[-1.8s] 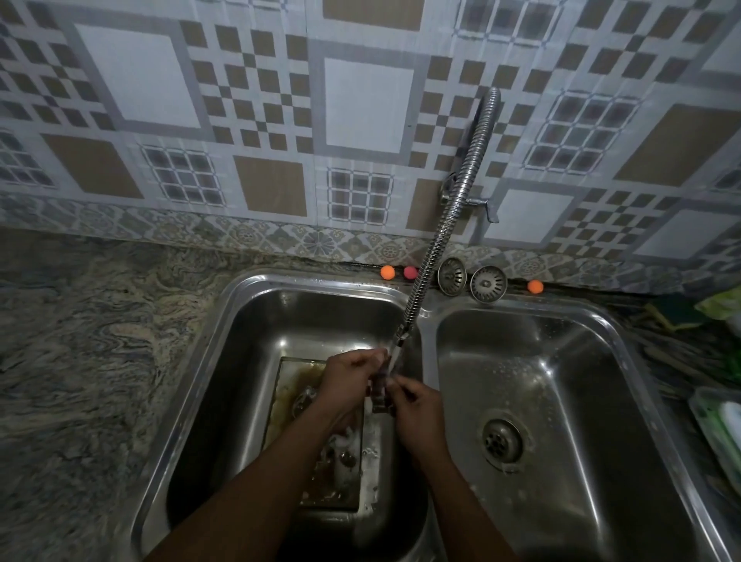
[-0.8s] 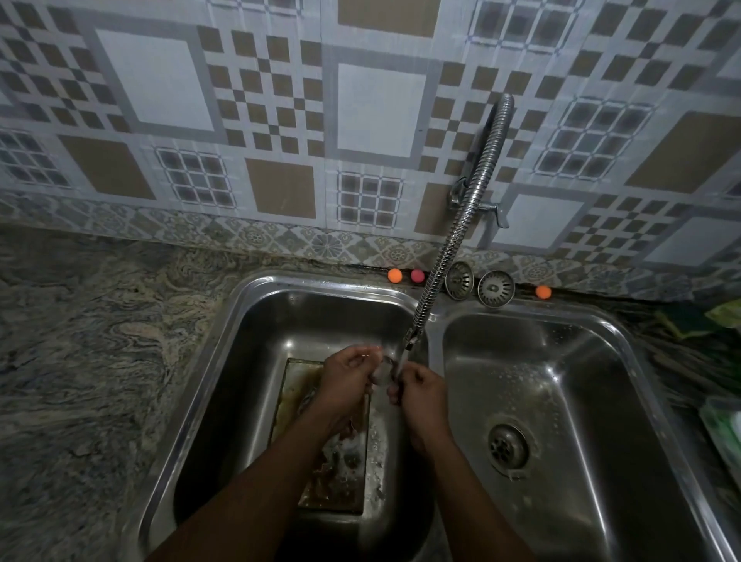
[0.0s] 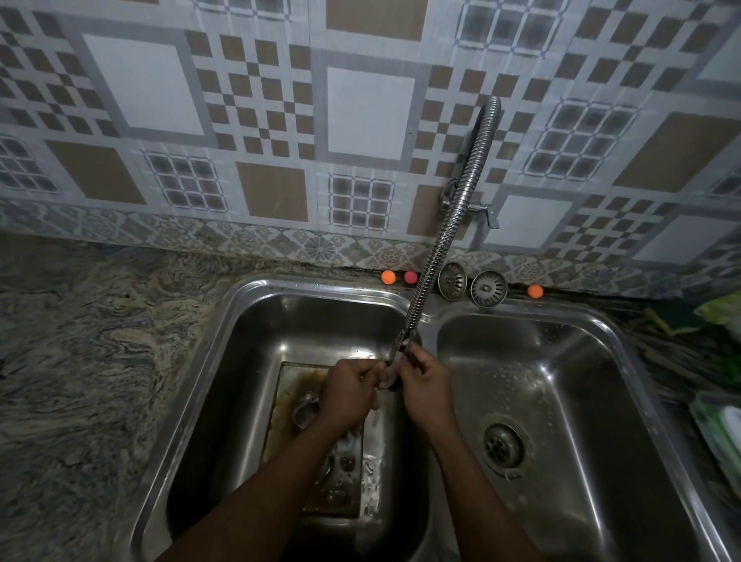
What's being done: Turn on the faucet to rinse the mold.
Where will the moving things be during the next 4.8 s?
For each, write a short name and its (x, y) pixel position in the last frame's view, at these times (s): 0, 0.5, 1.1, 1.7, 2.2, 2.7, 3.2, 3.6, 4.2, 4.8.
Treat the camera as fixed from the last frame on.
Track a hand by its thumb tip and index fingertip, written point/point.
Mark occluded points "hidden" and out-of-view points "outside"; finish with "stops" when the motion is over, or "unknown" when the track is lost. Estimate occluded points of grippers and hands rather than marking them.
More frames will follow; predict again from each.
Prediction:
small metal cookie mold: (390, 373) (425, 380) (513, 450) (532, 502) (510, 512) stops
small lobed metal cookie mold: hidden hidden (312, 462) (312, 462) (313, 462) (313, 462) (354, 417) (391, 376) stops
left hand: (381, 363)/(391, 375) (412, 379)/(417, 371) (500, 451)/(498, 453) (524, 516)/(510, 503) (362, 404)/(365, 411) (319, 452)/(315, 450) (399, 366)/(404, 369) (397, 358)/(390, 352) (396, 372)/(394, 371) (389, 353)/(394, 361)
right hand: (397, 352)/(391, 343) (440, 351)/(434, 340) (512, 437)/(501, 431) (524, 505)/(520, 515) (398, 400)/(389, 396) (322, 448)/(320, 449) (397, 381)/(395, 366) (400, 363)/(395, 355) (406, 363)/(398, 369) (400, 362)/(389, 354)

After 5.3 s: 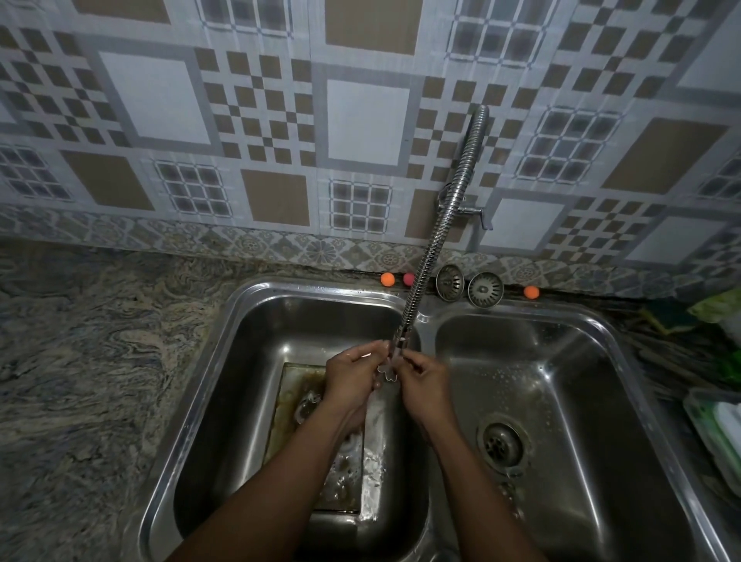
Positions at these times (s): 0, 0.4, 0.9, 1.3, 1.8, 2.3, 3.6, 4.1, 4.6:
small lobed metal cookie mold: (389, 369) (387, 375) (468, 419) (508, 462) (506, 472) (510, 489) stops
small curved metal cookie mold: (337, 436) (337, 436) (337, 436) (337, 436) (337, 436) hidden (386, 365) (400, 361) (393, 348)
left hand: (387, 350)/(388, 346) (380, 356)/(386, 353) (456, 401)/(460, 392) (494, 456)/(491, 463) (514, 460)/(488, 464) (365, 392)/(368, 389) (381, 343)/(397, 364) (395, 355)/(401, 361) (389, 341)/(385, 345)
right hand: (392, 356)/(388, 347) (388, 355)/(392, 355) (467, 408)/(465, 399) (513, 468)/(500, 463) (501, 467)/(494, 468) (397, 393)/(389, 388) (399, 356)/(397, 368) (407, 359)/(399, 348) (396, 357)/(390, 346)

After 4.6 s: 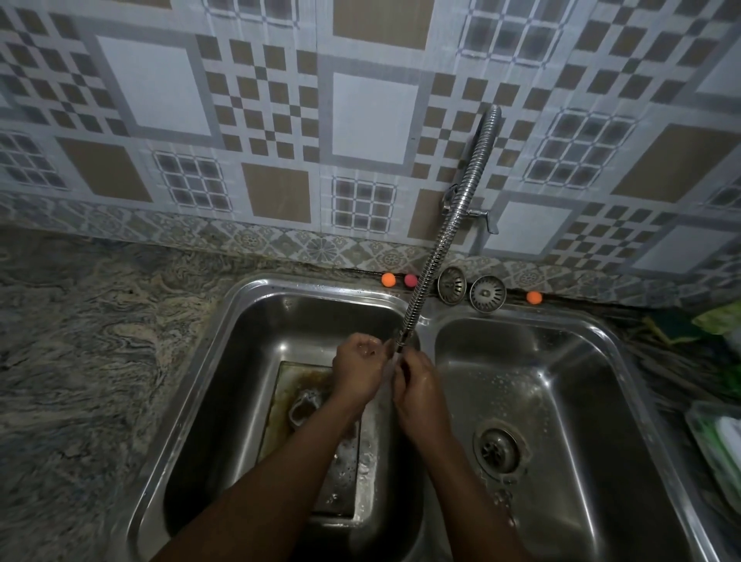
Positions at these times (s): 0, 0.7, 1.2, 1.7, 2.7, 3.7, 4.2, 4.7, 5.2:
small curved metal cookie mold: (393, 352) (389, 356) (397, 374) (396, 378) (537, 515) (531, 525) (531, 525) (531, 525) hidden
rounded metal cookie mold: (306, 408) (306, 408) (306, 408) (306, 408) (306, 408) (312, 406) (315, 404) (397, 381) (395, 364)
left hand: (388, 344)/(384, 348) (375, 351)/(380, 343) (396, 350)/(399, 368) (387, 366)/(389, 353) (539, 524)/(526, 521) (344, 389)/(350, 394) (308, 401)/(308, 409) (388, 361)/(402, 382) (393, 352)/(398, 345)
right hand: (395, 361)/(389, 350) (401, 353)/(396, 338) (415, 360)/(403, 370) (404, 363)/(409, 364) (541, 499)/(540, 503) (366, 375)/(365, 383) (324, 400)/(321, 394) (409, 363)/(397, 377) (410, 347)/(397, 353)

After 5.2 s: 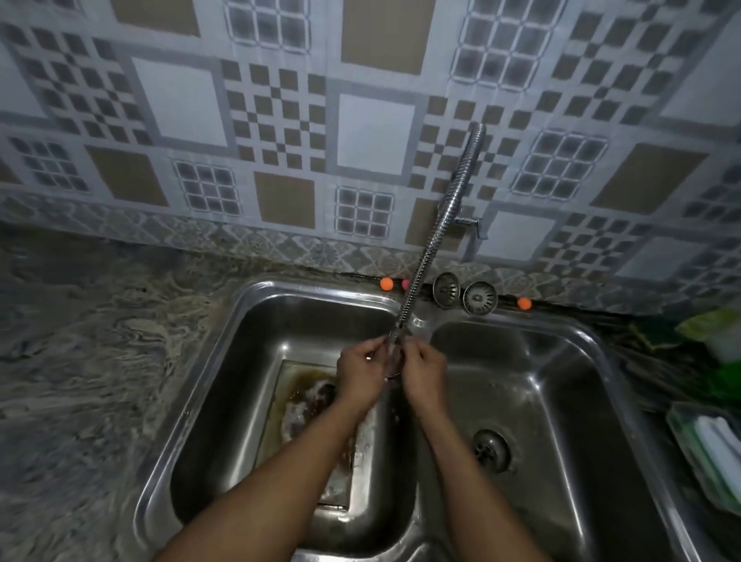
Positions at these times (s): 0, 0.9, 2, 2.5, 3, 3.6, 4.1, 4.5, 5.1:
rounded metal cookie mold: (391, 358) (390, 360) (388, 350) (392, 344) (391, 349) (393, 345) (386, 347) (451, 383) (544, 500)
left hand: (389, 346)/(394, 340) (375, 347)/(385, 348) (376, 330)/(388, 354) (375, 333)/(387, 340) (395, 335)/(402, 341) (379, 326)/(391, 328) (376, 333)/(375, 323) (440, 381)/(439, 369) (526, 499)/(523, 495)
right hand: (405, 341)/(392, 345) (400, 346)/(394, 342) (386, 347)/(384, 357) (386, 366)/(383, 356) (391, 357)/(384, 358) (404, 345)/(392, 349) (386, 339)/(379, 337) (467, 391)/(454, 397) (561, 483)/(557, 487)

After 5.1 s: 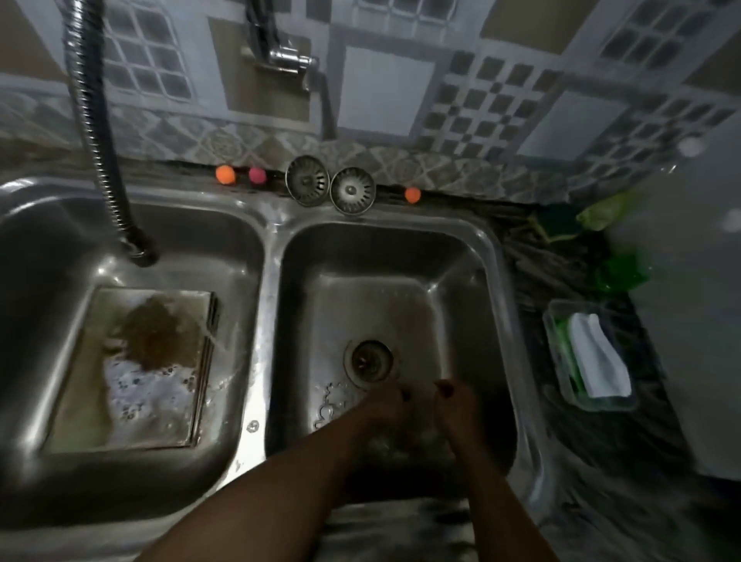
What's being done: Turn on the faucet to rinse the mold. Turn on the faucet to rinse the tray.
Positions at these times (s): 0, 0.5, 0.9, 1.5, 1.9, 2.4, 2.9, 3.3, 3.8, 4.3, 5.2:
stained rectangular metal tray: (137, 369) (137, 369) (137, 369) (141, 368) (135, 361) (177, 287) (198, 328) (189, 324) (209, 332) (204, 333) (171, 296)
left hand: (399, 407)/(400, 401) (416, 396)/(411, 400) (233, 302)/(242, 302) (87, 362)/(85, 352) (81, 345)/(76, 339) (107, 256)/(119, 261) (151, 275)/(150, 245) (144, 280)/(152, 245) (163, 285)/(173, 252) (137, 278)/(142, 239) (90, 270)/(103, 232)
right hand: (432, 390)/(430, 393) (428, 391)/(433, 382) (260, 304)/(256, 297) (199, 357)/(197, 368) (193, 356)/(195, 358) (232, 290)/(230, 303) (261, 304)/(275, 277) (220, 300)/(255, 263) (190, 270)/(247, 240) (137, 281)/(150, 236) (166, 300)/(213, 253)

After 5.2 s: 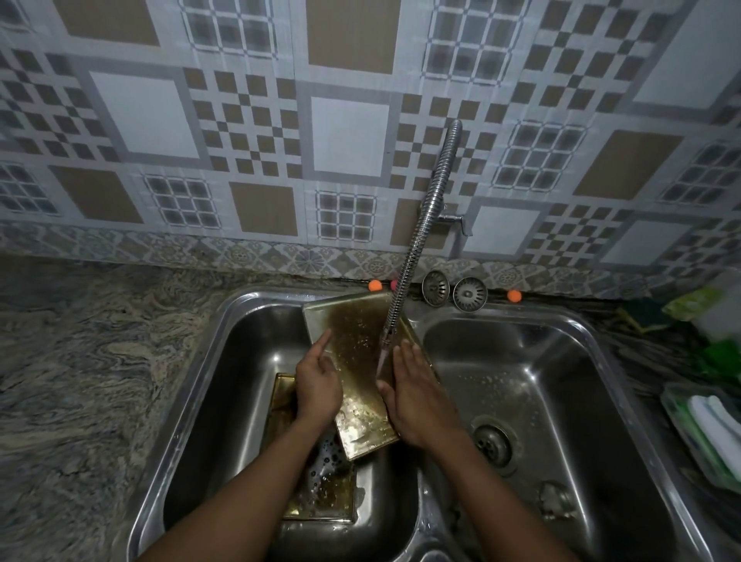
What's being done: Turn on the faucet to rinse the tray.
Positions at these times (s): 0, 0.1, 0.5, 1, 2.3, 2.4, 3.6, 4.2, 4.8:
stained rectangular metal tray: (370, 374) (376, 381) (384, 389) (379, 395) (379, 389) (381, 391) (383, 374) (385, 384) (380, 387)
left hand: (323, 355)/(328, 328) (327, 355)/(335, 331) (352, 356)/(351, 331) (335, 367)/(331, 334) (356, 360)/(349, 324) (363, 370)/(351, 329) (344, 351)/(332, 325) (358, 355)/(348, 323) (383, 369)/(388, 355)
right hand: (379, 376)/(399, 342) (372, 359)/(390, 329) (363, 346)/(368, 314) (415, 354)/(409, 324) (386, 369)/(411, 349) (386, 373)/(408, 347) (376, 398)/(392, 358) (385, 343)/(397, 309) (406, 357)/(396, 343)

